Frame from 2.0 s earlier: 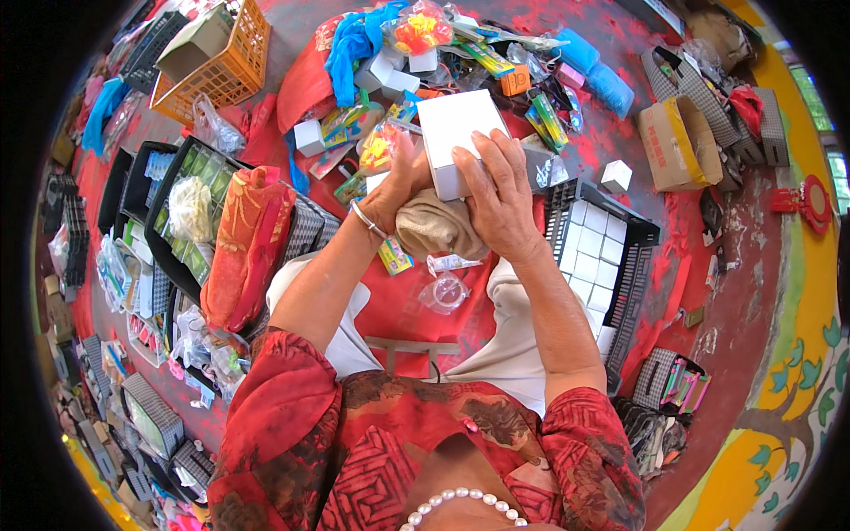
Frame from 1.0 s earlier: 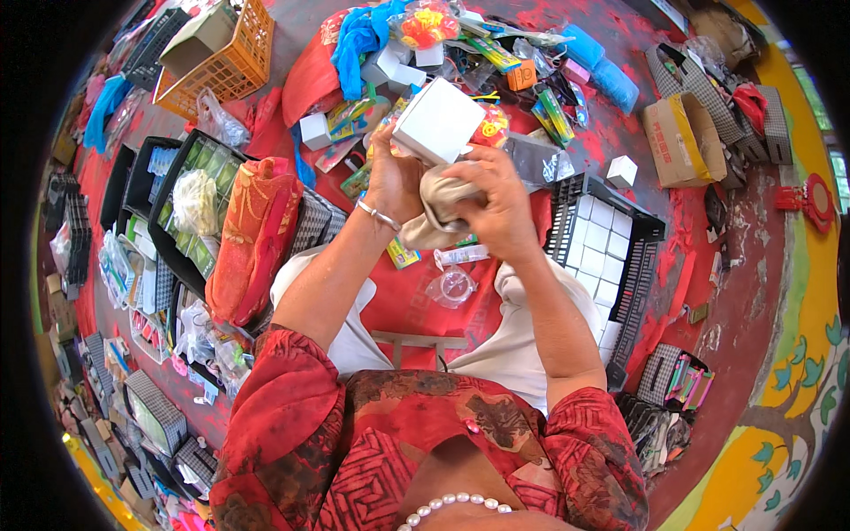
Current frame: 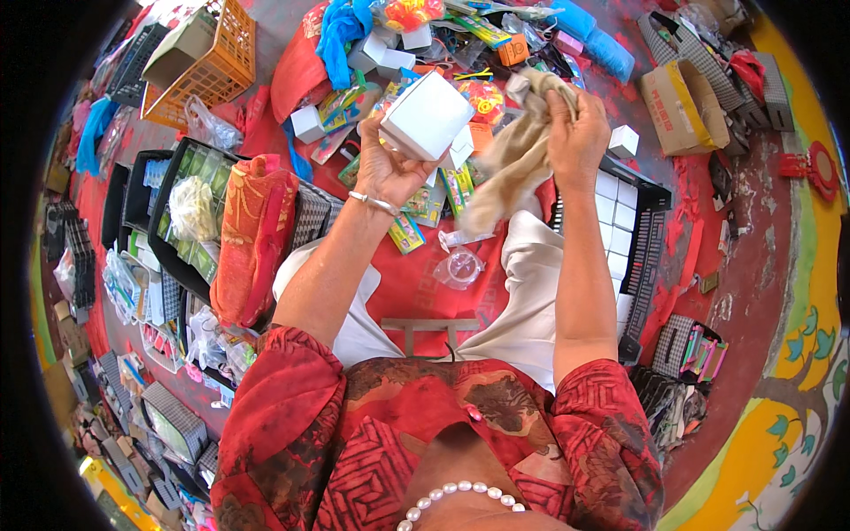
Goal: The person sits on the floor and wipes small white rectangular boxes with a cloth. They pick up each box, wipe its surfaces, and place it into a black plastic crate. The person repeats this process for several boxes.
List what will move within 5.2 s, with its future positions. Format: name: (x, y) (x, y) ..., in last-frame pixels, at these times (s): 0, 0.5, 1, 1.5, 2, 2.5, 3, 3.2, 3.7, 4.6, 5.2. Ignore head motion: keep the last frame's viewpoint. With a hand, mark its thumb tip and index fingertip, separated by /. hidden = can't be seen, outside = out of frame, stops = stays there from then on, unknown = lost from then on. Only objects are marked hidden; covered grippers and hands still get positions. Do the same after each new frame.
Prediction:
small white box: (426, 115) (404, 94) (473, 147) (450, 155) (438, 152) (467, 179) (436, 179) (439, 160) (445, 169) (444, 173) (448, 158)
beige wiping cloth: (518, 149) (476, 174) (557, 124) (501, 101) (564, 106) (503, 156) (518, 124) (554, 126) (541, 129) (544, 150) (525, 167)
left hand: (383, 113)/(415, 107) (387, 95)/(375, 94) (451, 152)/(446, 112) (412, 150)/(447, 120) (431, 152)/(436, 101) (462, 196)/(464, 129) (401, 150)/(446, 134) (394, 125)/(443, 115) (418, 143)/(448, 128) (432, 155)/(444, 115) (450, 182)/(421, 82)
right hand: (535, 98)/(549, 85) (497, 126)/(512, 110) (583, 93)/(582, 89) (490, 107)/(506, 95) (583, 86)/(572, 78) (509, 119)/(521, 108) (537, 99)/(548, 91) (571, 102)/(572, 92) (561, 99)/(563, 98) (572, 99)/(566, 99) (527, 122)/(528, 118)

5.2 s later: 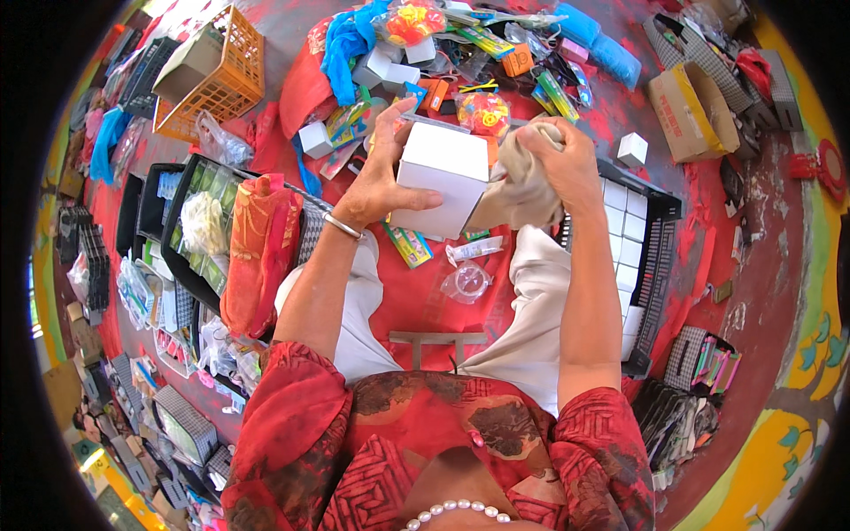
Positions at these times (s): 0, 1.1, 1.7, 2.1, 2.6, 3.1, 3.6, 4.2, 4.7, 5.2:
small white box: (441, 178) (442, 135) (437, 162) (444, 144) (443, 155) (432, 157) (442, 154) (440, 139) (440, 161) (430, 156)
beige wiping cloth: (522, 183) (500, 199) (450, 128) (547, 138) (504, 119) (483, 115) (498, 125) (486, 180) (445, 233) (506, 161)
left hand: (441, 202)/(413, 101) (446, 181)/(420, 114) (466, 182)/(445, 125) (446, 161)/(438, 124) (384, 130)/(442, 121) (400, 142)/(446, 124) (445, 167)/(436, 120) (453, 179)/(414, 99) (445, 201)/(422, 94) (421, 130)/(411, 122)
right hand: (521, 137)/(525, 132) (496, 162)/(495, 123) (457, 136)/(477, 110) (553, 111)/(556, 106) (496, 115)/(506, 108) (460, 126)/(487, 107) (491, 124)/(493, 107) (466, 139)/(475, 136) (434, 165)/(436, 170) (519, 98)/(511, 116)

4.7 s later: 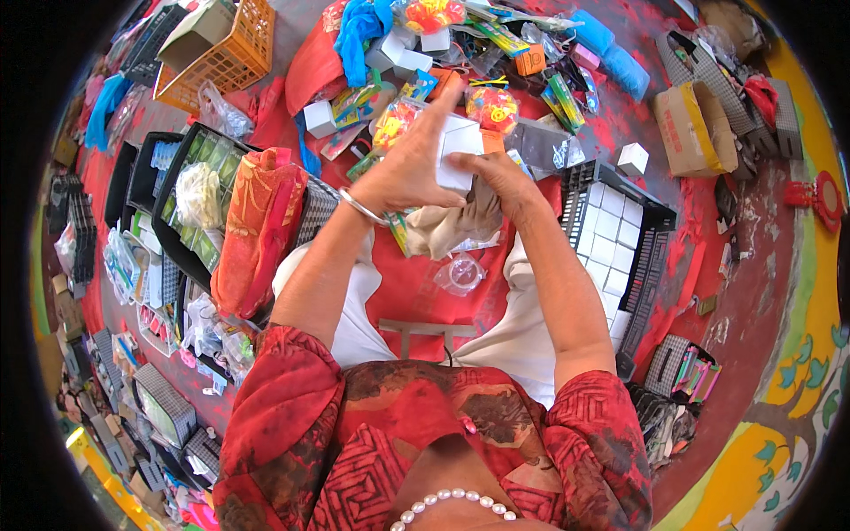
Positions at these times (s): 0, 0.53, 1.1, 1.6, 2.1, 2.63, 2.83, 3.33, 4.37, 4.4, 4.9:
small white box: (458, 151) (448, 145) (435, 112) (483, 146) (459, 130) (457, 137) (477, 135) (444, 144) (481, 149) stops
beige wiping cloth: (454, 223) (523, 159) (494, 197) (517, 168) (484, 201) (484, 194) (513, 188) (534, 127) (516, 197) (515, 197) (531, 187)
left hand: (462, 192)/(451, 82) (444, 118)/(430, 109) (431, 112)/(385, 82) (478, 179)/(442, 104) (460, 165)/(429, 84) (440, 166)/(405, 69) (435, 139)/(459, 121) (477, 155)/(461, 124) (475, 179)/(464, 126) (475, 180)/(465, 125) (472, 178)/(458, 121)
right hand: (451, 154)/(450, 160) (544, 99)/(533, 115) (514, 151)/(509, 152) (522, 114)/(531, 116) (490, 121)/(471, 135) (484, 136)/(490, 126) (509, 127)/(496, 139) (465, 135)/(469, 119) (518, 140)/(517, 122) stops

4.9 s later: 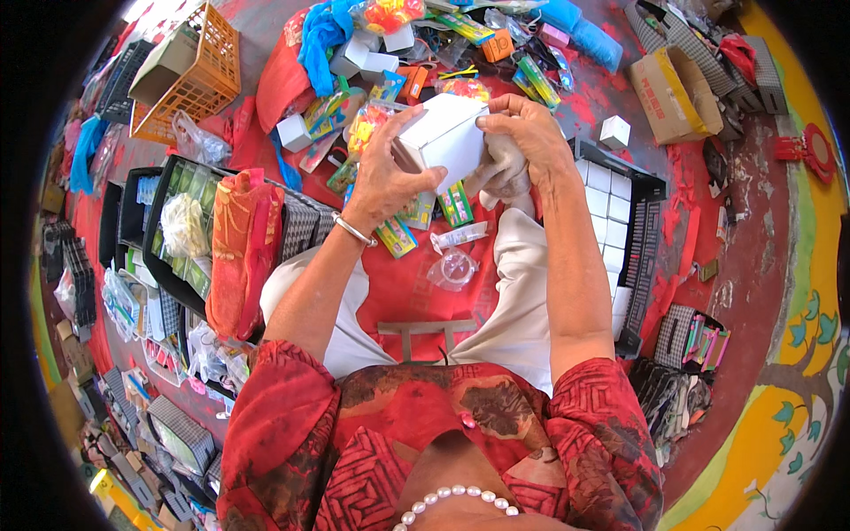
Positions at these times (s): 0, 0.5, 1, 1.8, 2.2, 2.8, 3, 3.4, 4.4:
small white box: (445, 139) (444, 138) (442, 141) (407, 145) (441, 133) (446, 146) (446, 149) (447, 156) (446, 138)
beige wiping cloth: (505, 173) (493, 178) (497, 175) (471, 116) (517, 144) (490, 184) (491, 182) (504, 178) (516, 145)
left hand: (441, 173)/(421, 116) (438, 171)/(422, 112) (436, 173)/(419, 115) (440, 164)/(426, 122) (423, 149)/(413, 122) (442, 177)/(426, 123) (443, 178)/(428, 123) (446, 176)/(433, 129) (424, 147)/(423, 130)
right hand: (481, 123)/(482, 108) (480, 124)/(482, 111) (481, 128)/(480, 113) (443, 141)/(442, 120) (544, 98)/(549, 91) (484, 131)/(488, 116) (488, 129)/(492, 119) (488, 132)/(497, 123) (548, 88)/(541, 93)

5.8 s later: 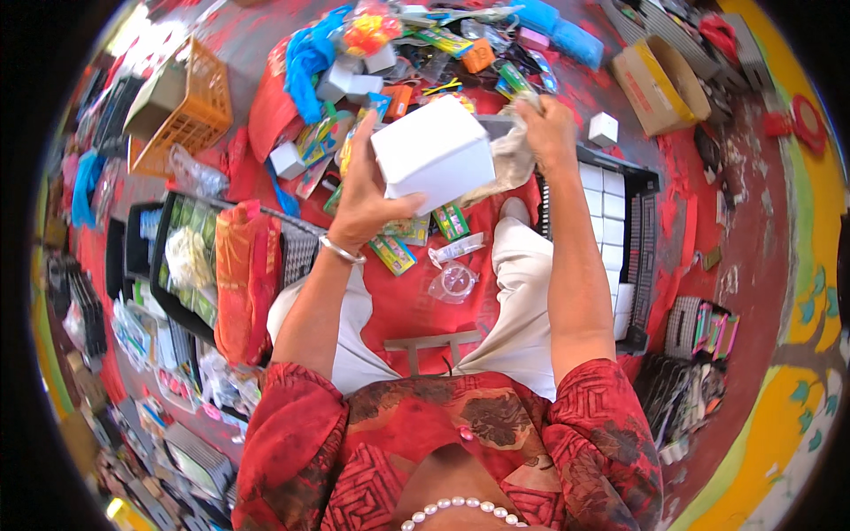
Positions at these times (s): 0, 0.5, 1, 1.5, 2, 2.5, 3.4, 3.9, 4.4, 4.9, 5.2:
small white box: (433, 154) (413, 208) (481, 205) (586, 184) (622, 262) (624, 263) (618, 272) hidden hidden hidden hidden
beige wiping cloth: (511, 153) (464, 218) (468, 128) (484, 170) (448, 179) (440, 181) (434, 183) (416, 173) (304, 166) (305, 177) (395, 142)
small white box: hidden (434, 156) (434, 156) (434, 156) (434, 156) (434, 156) (434, 156) (434, 156) (434, 156) (444, 149) (479, 72)
left hand: (416, 200)/(379, 121) (376, 192)/(388, 148) (417, 194)/(410, 136) (448, 168)/(430, 116) (413, 158)/(392, 128) (403, 160)/(383, 133) (387, 158)/(379, 139) (326, 151)/(338, 141) (214, 178)/(242, 131) (228, 189)/(272, 147) (353, 137)/(406, 133)
right hand: (504, 103)/(508, 107) (401, 126)/(394, 136) (457, 219)/(437, 142) (570, 206)/(597, 151) (622, 268)/(646, 256) (622, 265)/(642, 254) (608, 246)/(623, 247) (618, 244)/(625, 242) (468, 155)/(470, 129) (447, 145)/(449, 127) (523, 96)/(487, 60)

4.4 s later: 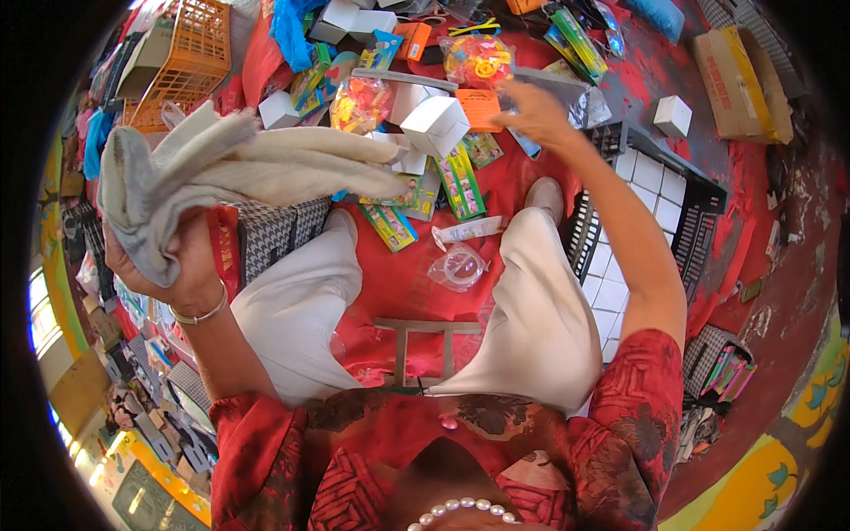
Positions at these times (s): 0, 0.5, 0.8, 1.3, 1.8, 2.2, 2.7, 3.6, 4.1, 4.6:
beige wiping cloth: (219, 173) (217, 193) (325, 136) (425, 112) (525, 103) (341, 80) (379, 147) (463, 199) (418, 64) (334, 90)
small white box: (436, 126) (461, 108) (476, 4) (284, 185) (304, 171) (336, 197) (370, 188) (236, 137) (322, 183) (344, 217)
left hand: (112, 230)/(128, 161) (137, 225)/(176, 158) (256, 139)/(354, 113) (235, 186)/(329, 112) (275, 163)/(326, 111) (351, 212)/(323, 95) (308, 145)/(365, 115) (170, 170)/(271, 74) (284, 215)/(331, 107) (357, 233)/(356, 129)
right hand: (491, 122)/(500, 86) (467, 104)/(475, 80) (571, 61)/outside (409, 241)/(403, 66) (578, 66)/(594, 35) (386, 90)/(421, 52) (346, 125)/(387, 83) (500, 115)/(497, 95) (375, 73)/(403, 62) (366, 120)/(359, 80)

